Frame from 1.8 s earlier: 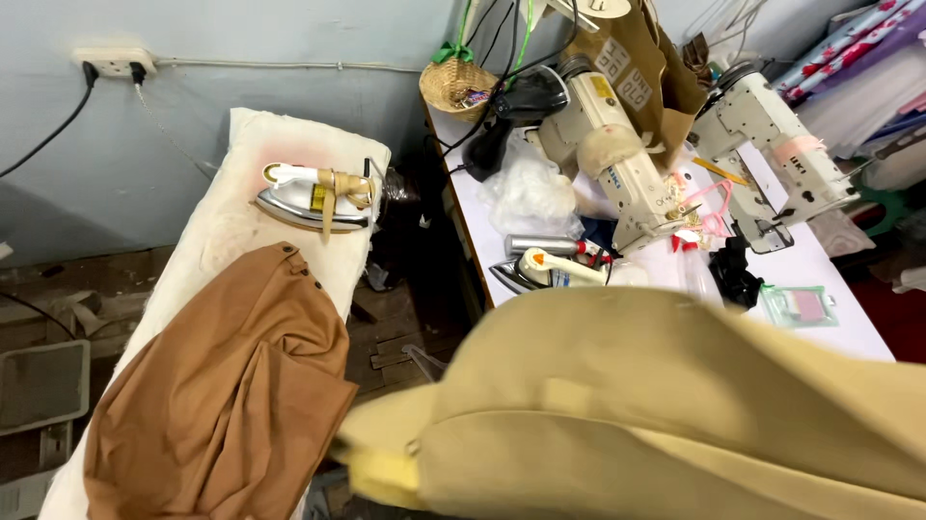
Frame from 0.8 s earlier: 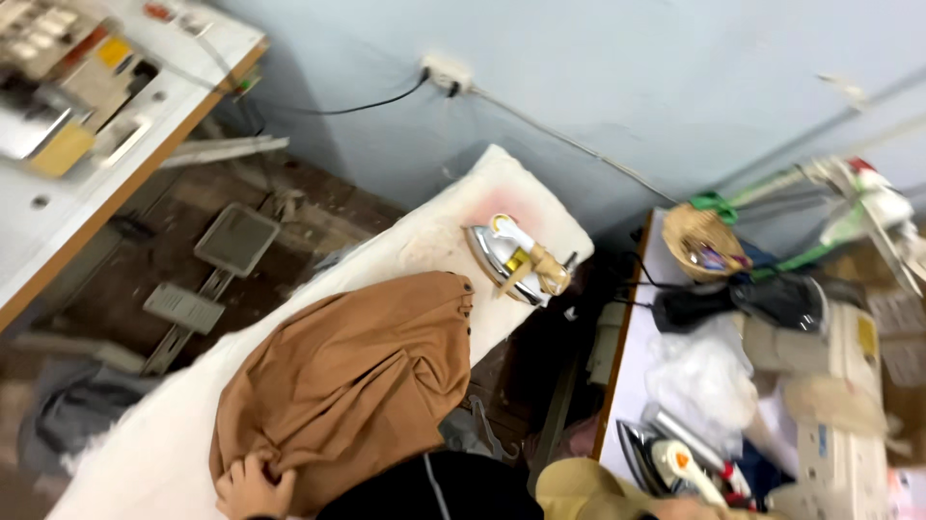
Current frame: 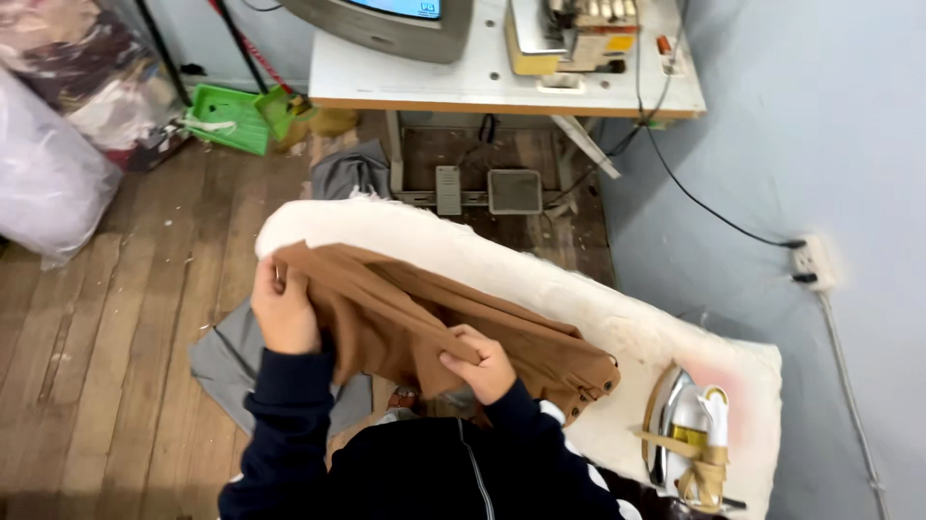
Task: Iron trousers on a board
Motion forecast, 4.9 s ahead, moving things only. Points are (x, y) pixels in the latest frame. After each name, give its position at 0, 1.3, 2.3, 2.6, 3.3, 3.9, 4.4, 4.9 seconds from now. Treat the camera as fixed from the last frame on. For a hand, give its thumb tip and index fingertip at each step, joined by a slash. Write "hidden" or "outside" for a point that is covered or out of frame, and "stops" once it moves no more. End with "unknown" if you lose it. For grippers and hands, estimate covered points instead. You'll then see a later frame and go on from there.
brown trousers: (427, 329) (434, 307) (441, 324) (430, 327) (474, 335) (425, 272) (346, 166) (322, 251)
left hand: (294, 267)/(291, 249) (172, 304)/(178, 294) (295, 434)/(291, 427) (287, 397)/(302, 382) (382, 364)/(427, 386) (293, 250)/(316, 247) (112, 241)/(148, 229) (350, 276)/(371, 275)
right hand: (436, 356)/(440, 358) (715, 256)/(716, 259) (497, 358)/(492, 405) (472, 371)/(472, 381) (517, 345)/(530, 367) (537, 208)/(517, 202) (594, 187)/(567, 189) (439, 318)/(407, 331)

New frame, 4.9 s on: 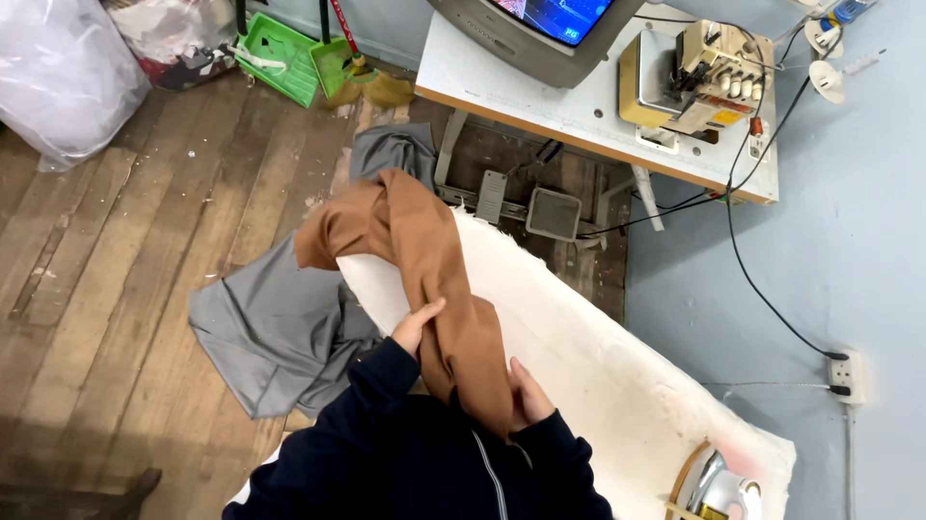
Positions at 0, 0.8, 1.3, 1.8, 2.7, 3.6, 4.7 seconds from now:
brown trousers: (431, 274) (330, 120) (450, 307) (449, 211) (430, 315) (403, 269) (443, 342)
left hand: (443, 300)/(456, 300) outside (358, 257)/(359, 270) (312, 176)/(312, 183) (368, 300)/(367, 292) (339, 248)/(329, 239) (443, 408)/(448, 398)
right hand: (513, 359)/(473, 361) (424, 232)/(428, 206) (576, 360)/(563, 349) (608, 214)/(585, 215) (590, 433)/(584, 429) (448, 196)/(453, 201) (576, 422)/(563, 413)

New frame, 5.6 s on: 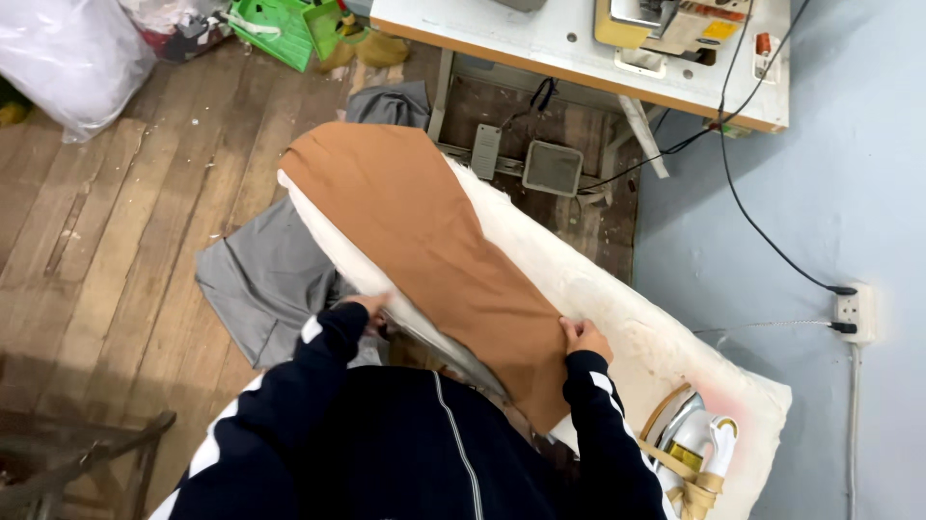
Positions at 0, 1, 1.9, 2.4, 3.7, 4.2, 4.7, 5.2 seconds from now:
brown trousers: (427, 253) (422, 223) (404, 239) (406, 236) (414, 238) (412, 230) (418, 238) (417, 226)
left hand: (394, 295)/(381, 307) (273, 166)/(269, 169) (325, 222)/(299, 233) (479, 271)/(471, 228) (492, 325)/(489, 279) (494, 326)/(491, 279) (482, 296)/(490, 274) (437, 277)/(437, 251)
right hand: (561, 316)/(573, 333) (528, 361)/(548, 383) (562, 400)/(570, 410) (561, 399)/(564, 406) (720, 399)/(721, 404) (569, 352)/(580, 369) (604, 365)/(598, 379) (700, 442)/(759, 475)

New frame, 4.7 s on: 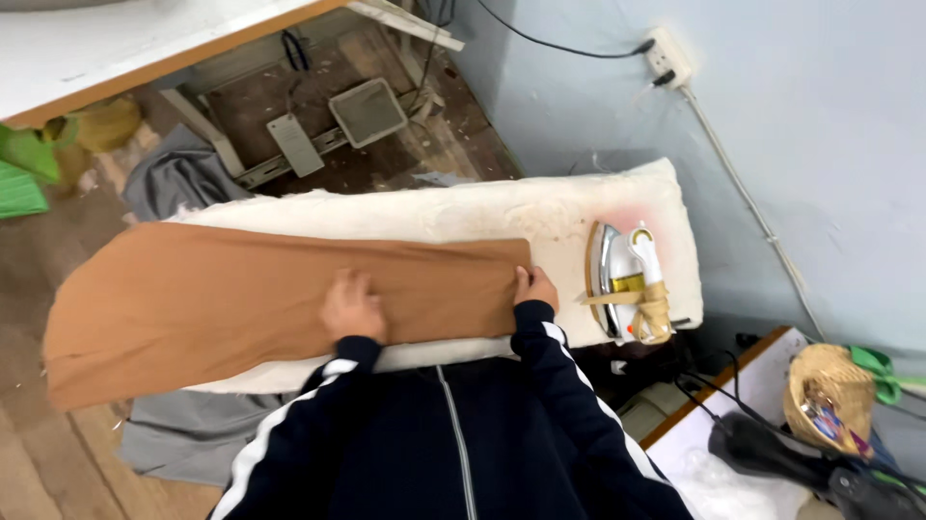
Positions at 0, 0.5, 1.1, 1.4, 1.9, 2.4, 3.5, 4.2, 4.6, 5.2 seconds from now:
white and chrome iron with tan strap: (628, 283) (624, 273) (436, 302) (384, 294) (460, 282) (503, 274) (516, 276) (515, 265) (493, 300) (462, 285)
left hand: (377, 292)/(367, 270) (321, 314)/(300, 293) (299, 317)/(303, 297) (300, 306)/(296, 297) (360, 280)/(365, 253) (361, 295)/(350, 251) (365, 287)/(330, 254) (433, 243)/(428, 239) (367, 235)/(359, 237) (256, 302)/(209, 288)
right hand: (520, 264)/(525, 276) (631, 263)/(686, 253) (431, 311)/(451, 292) (375, 300)/(400, 287) (459, 283)/(476, 290) (509, 268)/(524, 278) (520, 267)/(533, 274) (512, 253)/(521, 257) (490, 299)/(498, 299) (457, 284)/(473, 283)

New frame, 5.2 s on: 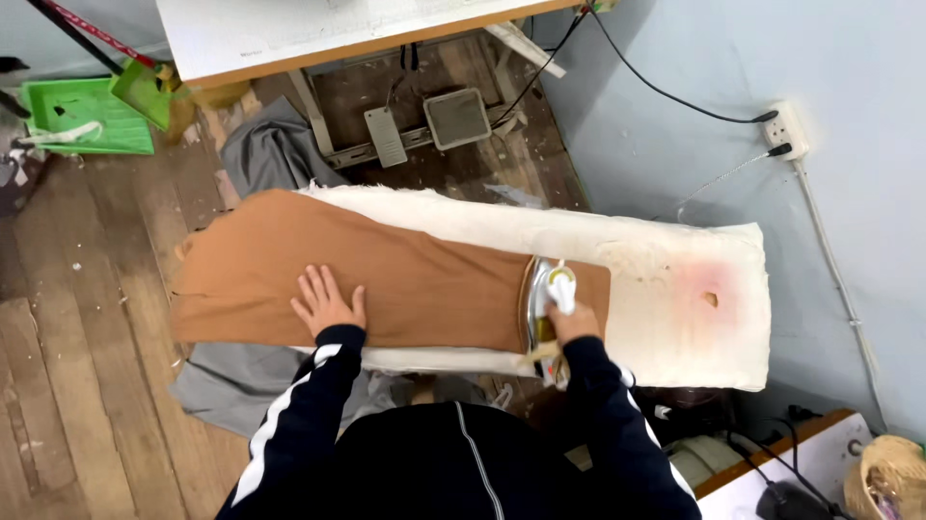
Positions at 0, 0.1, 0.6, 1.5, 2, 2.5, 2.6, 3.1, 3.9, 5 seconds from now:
white and chrome iron with tan strap: (550, 309) (533, 326) (518, 296) (560, 340) (548, 348) (614, 316) (603, 322) (567, 349) (459, 350) (488, 360)
left hand: (362, 289)/(324, 267) (352, 298)/(312, 276) (346, 308)/(301, 290) (351, 310)/(307, 291) (348, 312)/(305, 293) (348, 314)/(305, 294) (347, 313)/(304, 292) (315, 317)/(284, 296) (293, 329)/(287, 338) (265, 332)/(268, 347)
right hand: (546, 308)/(557, 309) (527, 332)/(539, 327) (516, 287)/(529, 289) (567, 346)/(575, 346) (558, 360)/(569, 350) (619, 309)/(628, 315) (608, 320)/(618, 322) (582, 359)/(585, 349) (481, 368)/(478, 347) (501, 381)/(507, 360)

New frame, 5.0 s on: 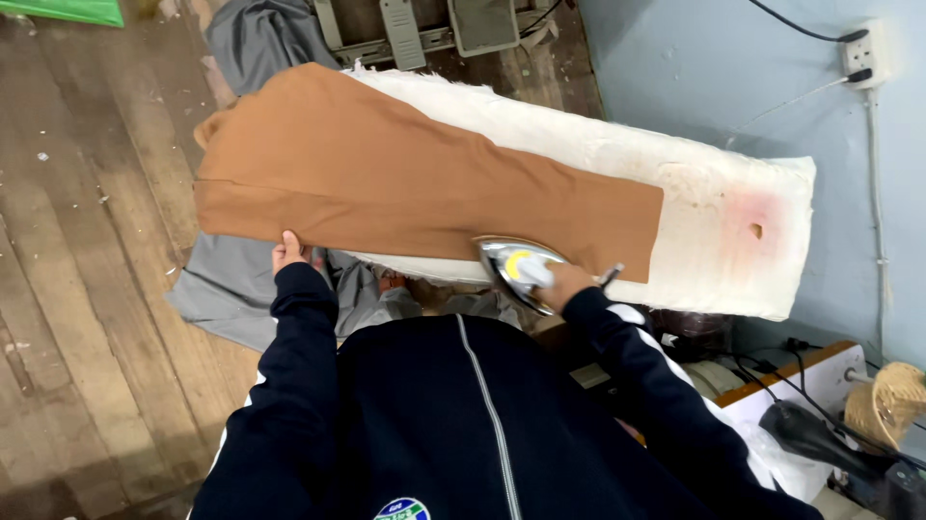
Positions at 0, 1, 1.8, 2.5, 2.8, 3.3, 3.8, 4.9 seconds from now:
brown trousers: (402, 181) (403, 181) (409, 159) (409, 183) (405, 182) (384, 177) (393, 188) (411, 203)
white and chrome iron with tan strap: (524, 270) (635, 285) (408, 209) (574, 240) (566, 248) (433, 215) (445, 189) (586, 226)
left hand: (287, 227)/(290, 244) (390, 227)/(339, 244) (304, 210)/(299, 237) (317, 219)/(303, 227) (315, 217)/(305, 229) (305, 213)/(298, 228) (295, 222)/(291, 232) (432, 144)/(424, 118)
right hand: (537, 291)/(542, 272) (636, 287)/(648, 275) (411, 209)/(420, 197) (573, 228)/(595, 238) (554, 247)/(576, 249) (417, 223)/(442, 213) (436, 184)/(456, 178) (589, 216)/(602, 224)

